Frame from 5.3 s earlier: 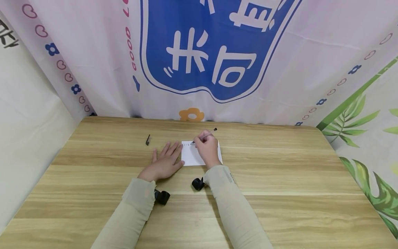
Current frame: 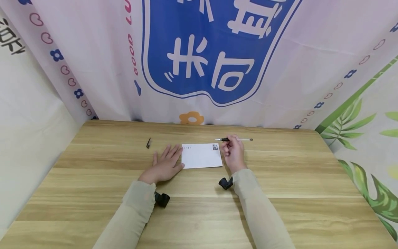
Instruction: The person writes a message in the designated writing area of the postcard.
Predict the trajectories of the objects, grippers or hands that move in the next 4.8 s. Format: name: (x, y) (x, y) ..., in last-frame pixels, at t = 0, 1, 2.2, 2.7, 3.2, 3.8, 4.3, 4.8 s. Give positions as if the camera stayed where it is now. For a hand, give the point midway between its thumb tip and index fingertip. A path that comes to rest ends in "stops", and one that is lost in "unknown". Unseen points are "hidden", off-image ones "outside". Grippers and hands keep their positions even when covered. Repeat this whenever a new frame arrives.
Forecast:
pen cap with black clip: (149, 143) (149, 143) (149, 143) (148, 142) (149, 142) (154, 144) (157, 145) (163, 143)
left hand: (178, 155) (173, 147) (141, 141) (143, 144) (143, 145) (145, 146) (147, 146) (154, 144)

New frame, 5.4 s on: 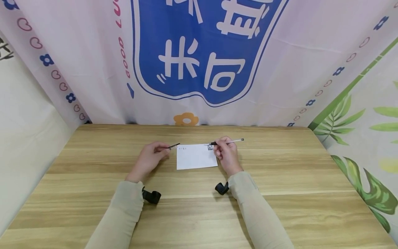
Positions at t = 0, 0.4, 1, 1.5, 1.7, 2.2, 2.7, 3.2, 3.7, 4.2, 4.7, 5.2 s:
clear pen with black grip: (225, 142) (220, 143) (215, 145) (213, 146) (212, 146) (212, 146) (212, 148) (212, 149) (213, 150) (212, 149) (209, 148) (203, 150)
pen cap with black clip: (174, 146) (183, 147) (189, 149) (192, 150) (192, 151) (193, 151) (194, 152) (195, 154) (195, 154) (194, 153) (191, 150) (183, 146)
left hand: (164, 148) (173, 150) (179, 153) (182, 153) (182, 153) (183, 153) (184, 153) (185, 155) (186, 156) (184, 154) (180, 150) (174, 145)
right hand: (211, 142) (207, 143) (204, 144) (201, 146) (201, 147) (201, 147) (201, 148) (202, 150) (202, 150) (201, 149) (202, 146) (206, 143)

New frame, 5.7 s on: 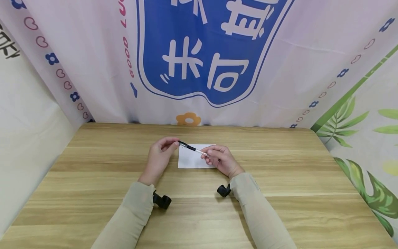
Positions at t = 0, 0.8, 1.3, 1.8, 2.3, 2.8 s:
clear pen with black grip: (200, 151) (200, 153) (201, 150) (206, 144) (217, 143) hidden
pen cap with black clip: (183, 144) (184, 141) (187, 137) (194, 130) (206, 130) hidden
right hand: (200, 151) (197, 154) (199, 151) (202, 146) (212, 143) unknown

